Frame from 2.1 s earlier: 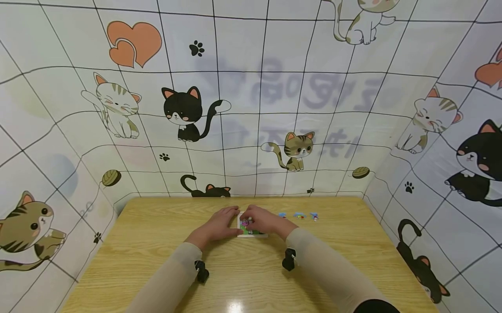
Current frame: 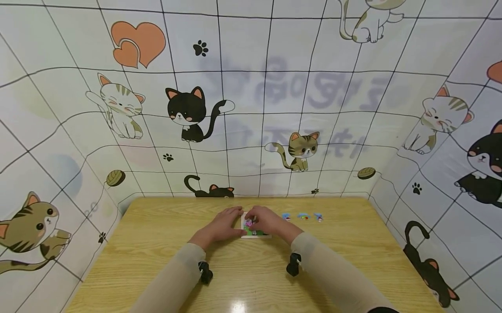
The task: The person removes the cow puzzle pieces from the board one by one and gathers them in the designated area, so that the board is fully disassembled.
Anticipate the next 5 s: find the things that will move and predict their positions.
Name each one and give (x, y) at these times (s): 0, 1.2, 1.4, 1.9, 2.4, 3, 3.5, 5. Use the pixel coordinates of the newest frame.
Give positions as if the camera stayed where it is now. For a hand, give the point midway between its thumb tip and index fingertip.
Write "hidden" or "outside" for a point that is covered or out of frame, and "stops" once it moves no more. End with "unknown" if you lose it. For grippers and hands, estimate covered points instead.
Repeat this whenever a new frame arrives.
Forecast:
pink cow-face puzzle piece: (249, 223) (265, 218) (270, 214) (281, 213) (292, 214) (294, 215) (288, 223) (289, 228)
right hand: (250, 225) (266, 218) (271, 216) (283, 214) (294, 215) (296, 216) (291, 225) (291, 229)

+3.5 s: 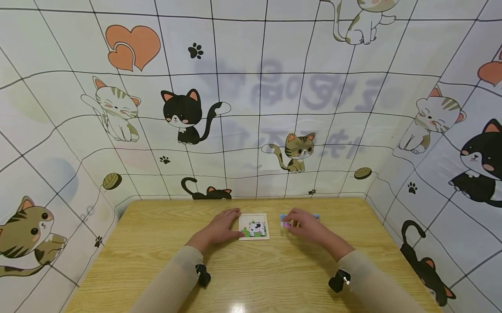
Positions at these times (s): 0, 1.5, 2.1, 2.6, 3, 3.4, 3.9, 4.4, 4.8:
right hand: (289, 226) (288, 230) (276, 225) (261, 225) (256, 225) stops

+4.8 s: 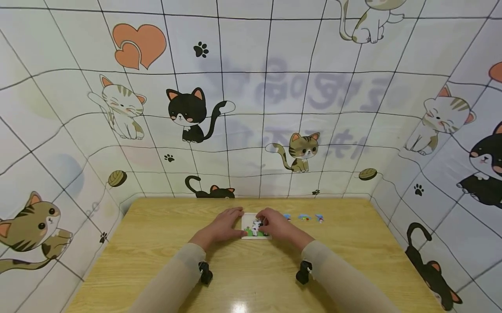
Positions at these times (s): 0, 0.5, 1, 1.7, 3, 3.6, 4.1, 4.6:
white cow-body puzzle piece: (256, 224) (256, 224) (256, 223) (259, 222) (287, 218) (299, 217) (305, 218) (307, 220)
right hand: (260, 224) (260, 223) (258, 221) (263, 219) (290, 216) (302, 215) (308, 216) (311, 218)

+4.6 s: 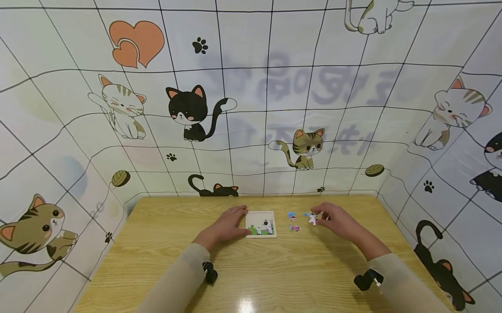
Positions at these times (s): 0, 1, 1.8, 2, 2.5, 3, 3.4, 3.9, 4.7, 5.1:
white cow-body puzzle piece: (312, 218) (312, 228) stops
right hand: (316, 216) (315, 227) (315, 226) (316, 226) (314, 225) (296, 223) (277, 222) (270, 226) stops

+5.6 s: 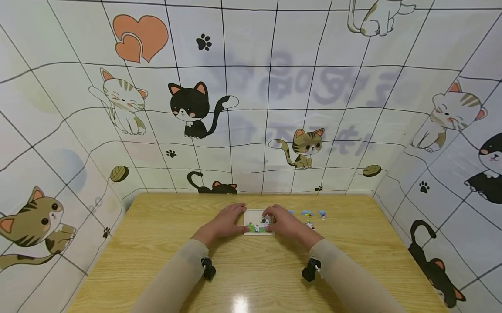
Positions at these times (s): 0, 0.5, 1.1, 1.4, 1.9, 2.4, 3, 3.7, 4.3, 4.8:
black-spotted cow-rump puzzle piece: (265, 221) (266, 220) (265, 218) (267, 218) (271, 218) (280, 218) (290, 216) (307, 216) (322, 219) (324, 221)
right hand: (267, 223) (269, 222) (268, 218) (270, 218) (274, 218) (282, 219) (293, 217) (311, 216) (326, 219) (328, 221)

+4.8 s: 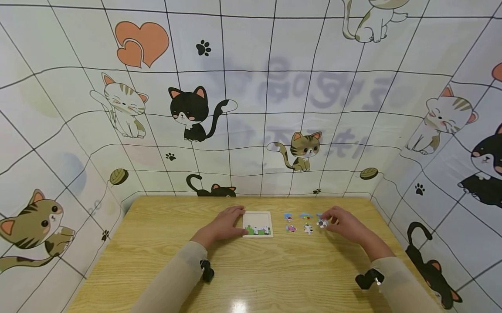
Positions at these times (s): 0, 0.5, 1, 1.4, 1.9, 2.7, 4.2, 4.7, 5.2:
right hand: (326, 223) (326, 227) (326, 230) (326, 231) (326, 231) (326, 228) (254, 228) (252, 231) (253, 232)

